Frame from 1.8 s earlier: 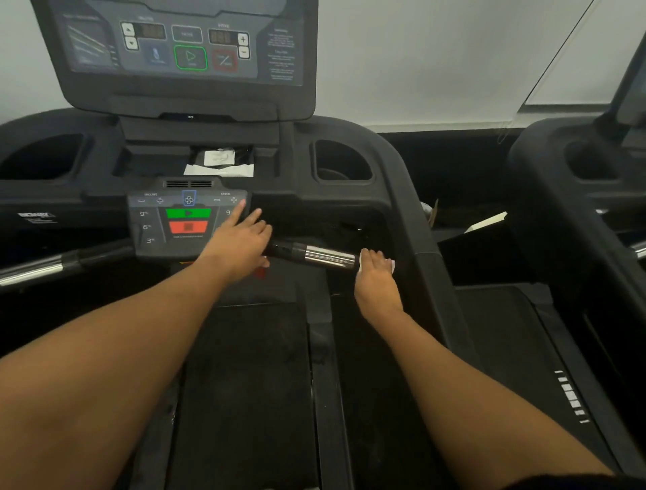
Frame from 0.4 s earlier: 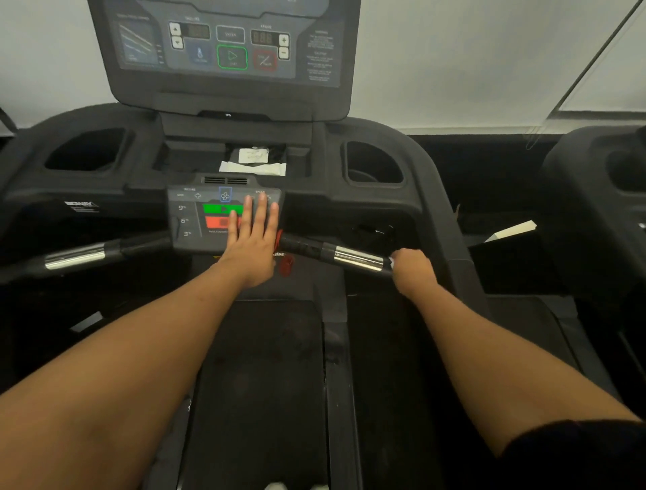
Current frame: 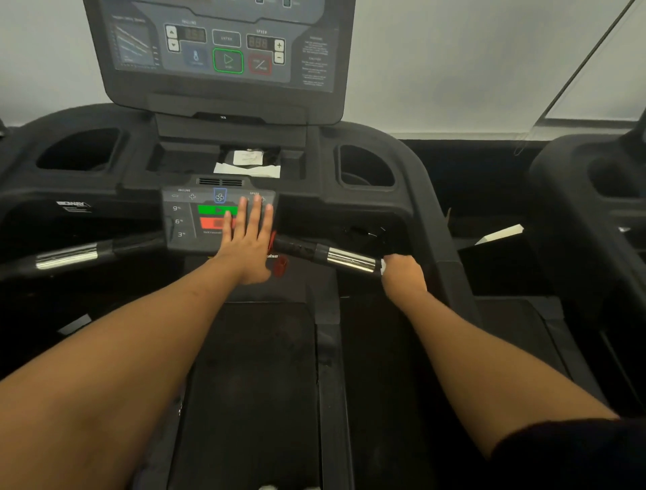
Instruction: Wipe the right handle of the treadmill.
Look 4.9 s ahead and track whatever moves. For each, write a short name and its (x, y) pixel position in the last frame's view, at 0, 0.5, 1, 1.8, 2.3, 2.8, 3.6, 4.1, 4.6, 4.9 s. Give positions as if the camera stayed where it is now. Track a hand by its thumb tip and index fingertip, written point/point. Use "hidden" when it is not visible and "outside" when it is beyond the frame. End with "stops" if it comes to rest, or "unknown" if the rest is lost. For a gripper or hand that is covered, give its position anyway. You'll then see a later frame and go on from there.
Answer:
white cleaning wipe: (384, 267) (384, 267) (384, 269) (382, 270) (382, 270) (382, 268) (381, 270) (379, 268) (376, 267) (370, 263)
right hand: (385, 279)/(384, 268) (385, 283)/(386, 264) (387, 288)/(392, 258) (387, 281)/(387, 262) (388, 286)/(387, 259) (384, 277)/(382, 264) (384, 292)/(386, 254) (383, 290)/(384, 254) (384, 283)/(381, 259) (375, 278)/(372, 260)

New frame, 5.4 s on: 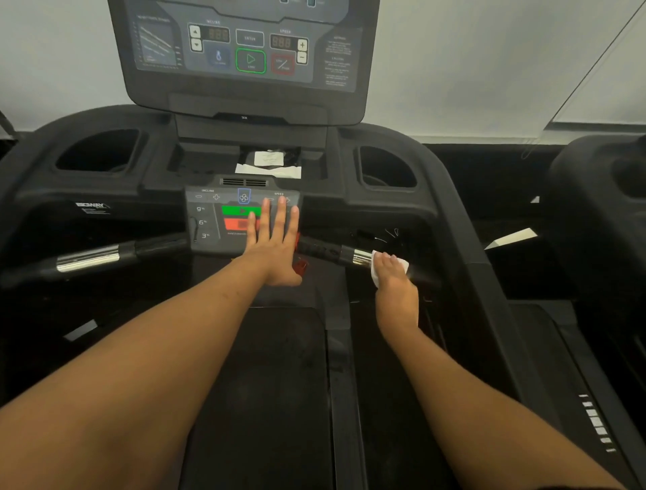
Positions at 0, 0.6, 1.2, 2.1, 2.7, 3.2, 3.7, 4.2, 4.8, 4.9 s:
white cleaning wipe: (378, 268) (357, 254) (347, 256) (337, 251) (330, 246) (340, 252) (344, 253) (307, 245) stops
right hand: (384, 291)/(380, 251) (369, 271)/(364, 248) (354, 280)/(349, 240) (347, 270)/(339, 236) (339, 258)/(335, 241) (349, 270)/(342, 240) (348, 270)/(348, 238) (307, 263)/(307, 230) (312, 265)/(311, 250) (307, 269)/(310, 253)

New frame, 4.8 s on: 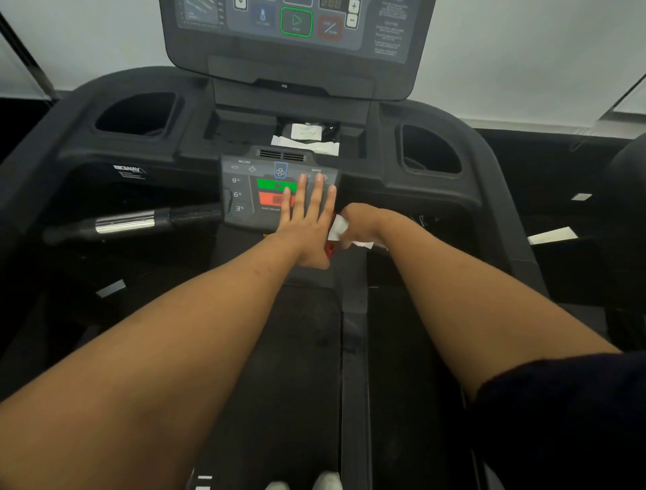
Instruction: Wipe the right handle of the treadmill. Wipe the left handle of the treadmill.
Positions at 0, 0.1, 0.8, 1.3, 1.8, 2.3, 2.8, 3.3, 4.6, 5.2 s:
white cleaning wipe: (338, 227) (338, 227) (340, 225) (434, 262) (384, 247) (331, 231) (329, 274) (201, 265) (196, 221) hidden
left hand: (327, 257)/(327, 185) (327, 257)/(328, 186) (327, 257)/(328, 184) (328, 258)/(328, 184) (331, 254)/(329, 185) (336, 253)/(328, 185) (314, 249)/(323, 192) (150, 282)/(153, 232) (148, 228)/(150, 220) (148, 227)/(151, 219)
right hand: (344, 247)/(344, 232) (338, 251)/(343, 235) (341, 251)/(344, 246) (429, 274)/(437, 258) (334, 231)/(338, 222) (336, 231)/(336, 225) (342, 280)/(327, 240) (212, 256)/(198, 260) (206, 229)/(204, 216) (199, 220)/(196, 215)

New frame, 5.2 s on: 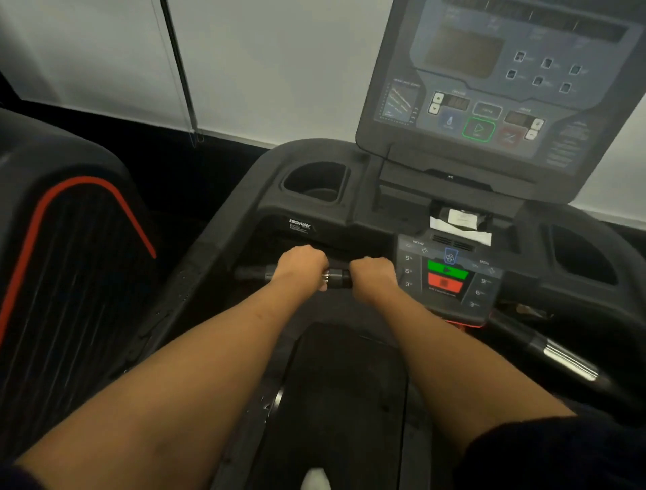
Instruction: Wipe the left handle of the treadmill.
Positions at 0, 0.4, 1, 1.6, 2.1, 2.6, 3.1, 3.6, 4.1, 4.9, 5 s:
white cleaning wipe: hidden hidden hidden hidden (340, 276) (363, 287) (350, 280) (337, 273) (346, 274) stops
left hand: (321, 283)/(321, 275) (322, 285)/(321, 274) (322, 284)/(320, 274) (322, 286)/(320, 274) (323, 285)/(319, 273) (318, 272)/(316, 271) (321, 278)/(315, 274) (324, 284)/(317, 275) (325, 285)/(318, 274) (324, 281)/(317, 259) (300, 278)/(296, 244)
right hand: (361, 284)/(357, 278) (360, 296)/(358, 289) (349, 296)/(350, 289) (349, 291)/(347, 282) (354, 295)/(351, 266) (327, 285)/(334, 252) (333, 289)/(333, 266) (347, 284)/(343, 269) (360, 283)/(354, 267) (344, 279)/(340, 267) (362, 282)/(353, 269)

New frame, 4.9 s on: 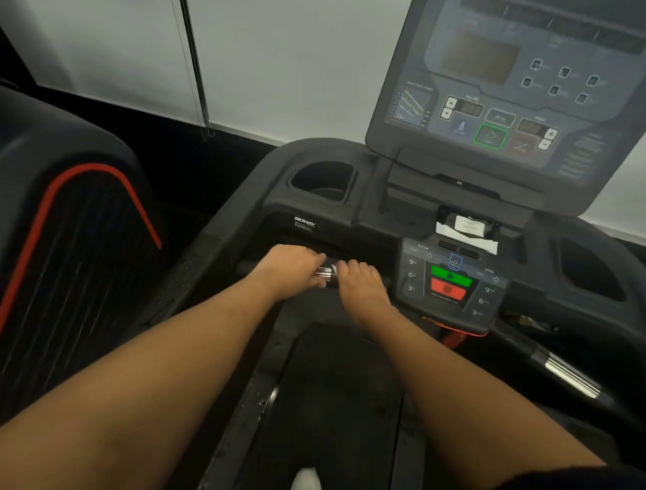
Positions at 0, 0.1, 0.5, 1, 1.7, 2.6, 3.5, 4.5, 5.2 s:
white cleaning wipe: (348, 272) (348, 272) (317, 268) (292, 267) (299, 267) (300, 273) (285, 270) (287, 273) (301, 273)
left hand: (325, 280)/(320, 258) (302, 276)/(300, 242) (235, 254)/(204, 213) (223, 268)/(185, 250) (224, 265)/(182, 247) (223, 268)/(183, 254) stops
right hand: (346, 279)/(343, 267) (363, 283)/(356, 270) (327, 280)/(322, 265) (304, 280)/(300, 259) (312, 284)/(308, 260) (272, 286)/(270, 258) (255, 289)/(255, 253) (255, 288)/(257, 255) (270, 286)/(268, 254)

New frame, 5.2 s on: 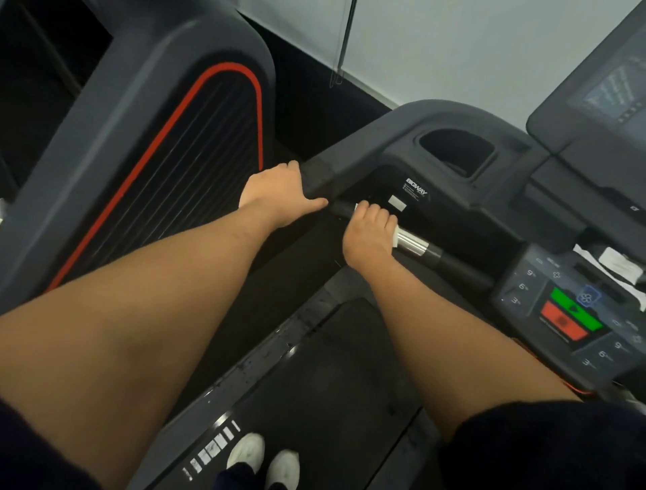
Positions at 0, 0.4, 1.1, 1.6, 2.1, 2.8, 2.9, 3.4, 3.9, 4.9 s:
white cleaning wipe: (395, 235) (429, 248) (443, 255) (445, 257) (391, 233) (386, 235) (388, 233) (382, 226) (369, 228) (378, 224)
right hand: (358, 236)/(368, 204) (439, 271)/(443, 246) (451, 277)/(453, 255) (457, 277)/(459, 256) (356, 226)/(364, 205) (353, 245)/(369, 204) (355, 245)/(370, 201) (347, 235)/(364, 192) (330, 231)/(356, 193) (386, 250)/(388, 215)

